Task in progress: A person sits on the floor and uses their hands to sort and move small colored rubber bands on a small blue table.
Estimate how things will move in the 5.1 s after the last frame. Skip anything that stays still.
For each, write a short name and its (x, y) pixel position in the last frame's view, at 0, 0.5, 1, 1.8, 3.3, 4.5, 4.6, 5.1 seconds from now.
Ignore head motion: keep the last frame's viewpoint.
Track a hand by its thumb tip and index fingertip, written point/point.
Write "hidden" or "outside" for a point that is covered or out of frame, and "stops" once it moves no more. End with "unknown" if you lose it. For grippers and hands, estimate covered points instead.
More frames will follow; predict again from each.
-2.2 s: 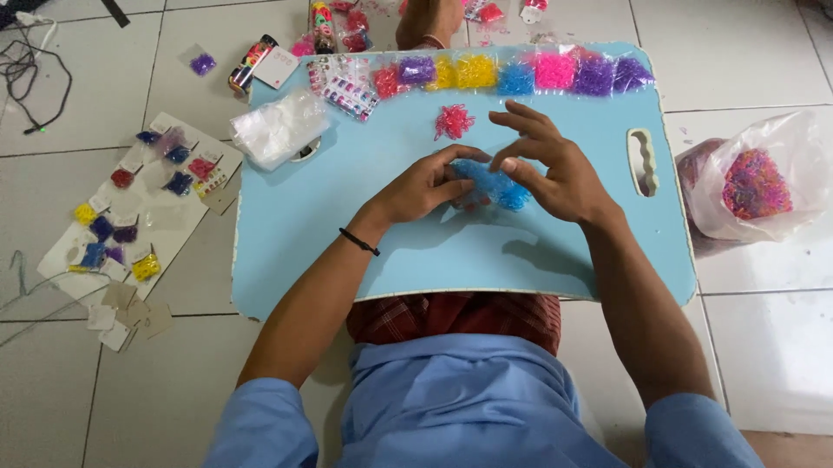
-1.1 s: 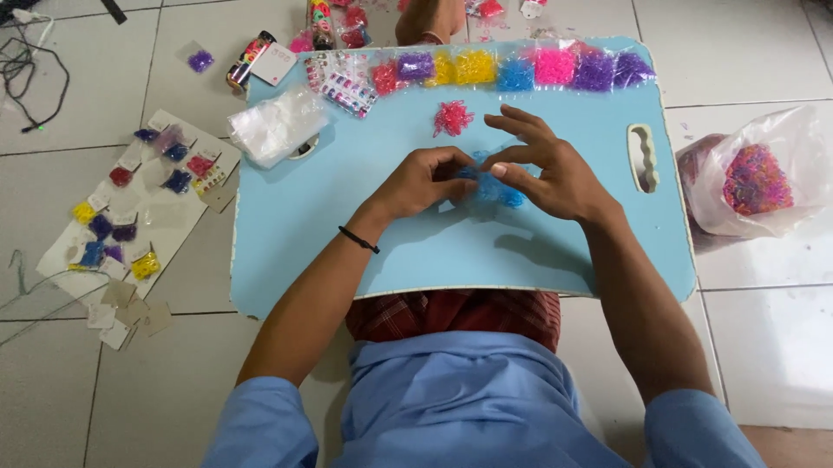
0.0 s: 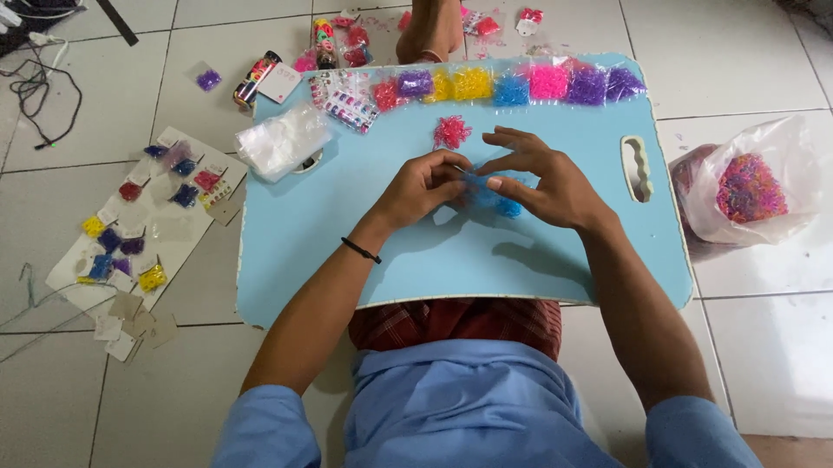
right hand: (488, 183)/(481, 179) (485, 182)/(481, 183) (487, 185)/(485, 181) (613, 111)/(598, 148) (505, 168)/(510, 163) (613, 111)/(616, 148) (649, 106)/(623, 143) (641, 97)/(634, 131)

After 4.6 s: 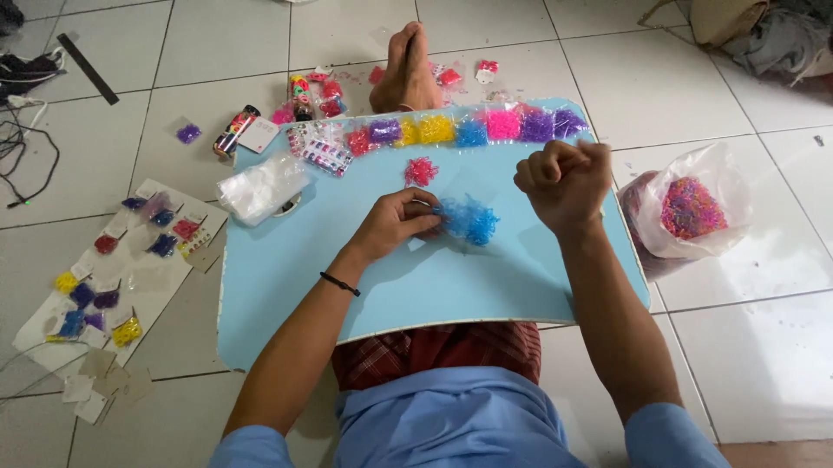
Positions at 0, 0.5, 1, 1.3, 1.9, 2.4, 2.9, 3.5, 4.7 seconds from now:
right hand: (582, 145)/(566, 177) (576, 137)/(575, 166) (566, 138)/(568, 168) (481, 194)/(479, 180) (473, 202)/(470, 196) (485, 189)/(475, 184) (479, 190)/(472, 182) (481, 189)/(469, 182) (478, 197)/(471, 190)

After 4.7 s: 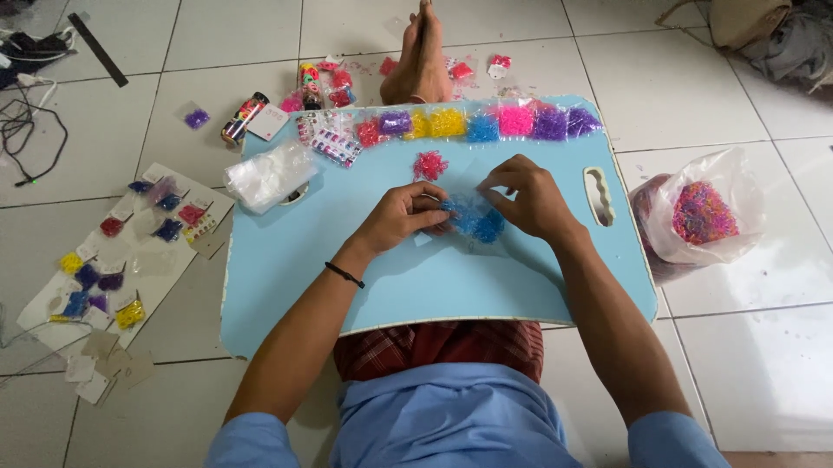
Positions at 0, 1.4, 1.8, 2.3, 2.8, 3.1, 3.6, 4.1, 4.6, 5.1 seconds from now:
right hand: (488, 194)/(482, 186) (489, 196)/(482, 186) (495, 181)/(497, 171) (495, 183)/(498, 176) (497, 177)/(496, 175) (489, 188)/(484, 200) (478, 216)/(477, 218) (459, 230)/(453, 220) (458, 233)/(458, 228) (470, 199)/(467, 186)

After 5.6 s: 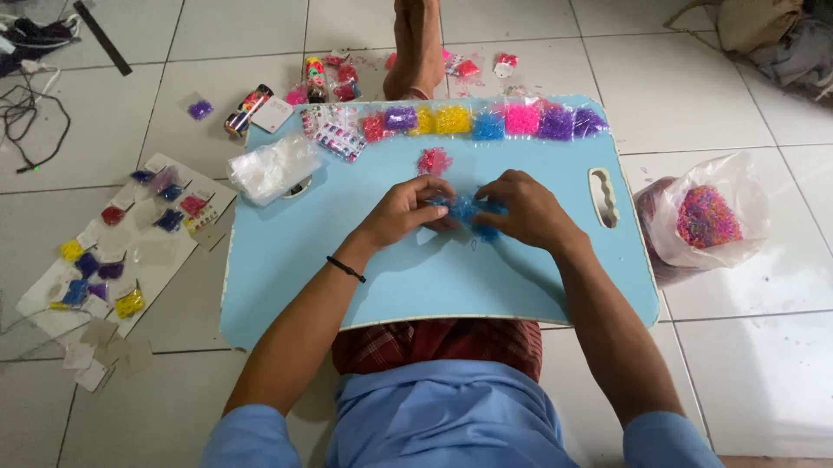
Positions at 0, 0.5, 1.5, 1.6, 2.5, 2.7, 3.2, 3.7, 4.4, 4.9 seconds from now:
left hand: (443, 211)/(452, 192) (443, 212)/(453, 193) (445, 214)/(454, 195) (445, 215)/(454, 196) (453, 230)/(460, 212) stops
right hand: (479, 218)/(481, 200) (492, 205)/(481, 193) (497, 189)/(490, 175) (497, 185)/(492, 173) (496, 180)/(492, 171) (489, 189)/(483, 178) (497, 167)/(495, 159) (489, 217)/(488, 212) (502, 192)/(491, 183) (502, 194)/(490, 183)

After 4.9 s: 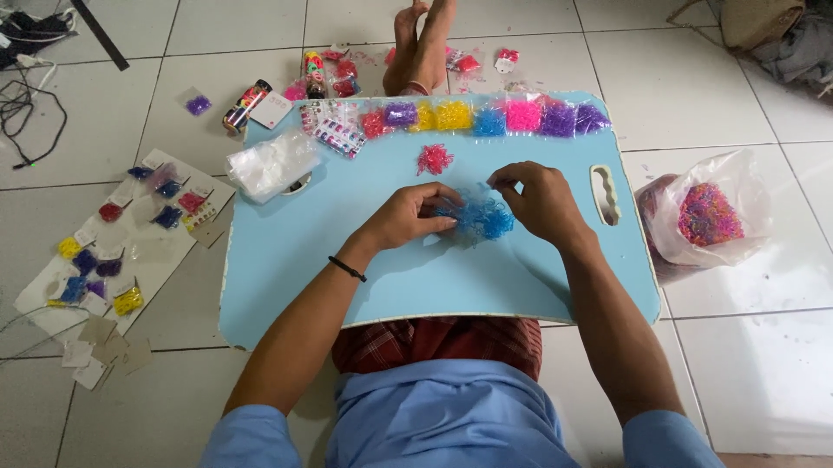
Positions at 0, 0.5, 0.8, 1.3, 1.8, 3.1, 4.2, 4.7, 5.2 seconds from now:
right hand: (505, 189)/(492, 178) (504, 190)/(492, 178) (506, 189)/(493, 178) (505, 190)/(494, 179) (503, 191)/(492, 180) (499, 190)/(491, 180) (553, 140)/(548, 182) (536, 142)/(538, 186) (526, 146)/(530, 185)

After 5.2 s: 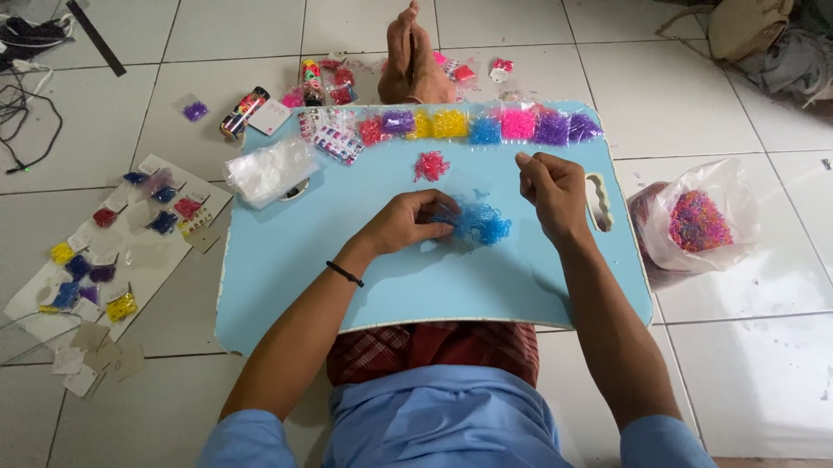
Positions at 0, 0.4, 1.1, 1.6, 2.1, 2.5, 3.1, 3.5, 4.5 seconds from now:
right hand: (521, 155)/(525, 192) (519, 156)/(523, 191) (520, 155)/(522, 190) (517, 157)/(518, 190) (513, 158)/(513, 192) (510, 161)/(509, 194) (524, 153)/(511, 194) (522, 154)/(509, 195) (488, 198)/(490, 188)

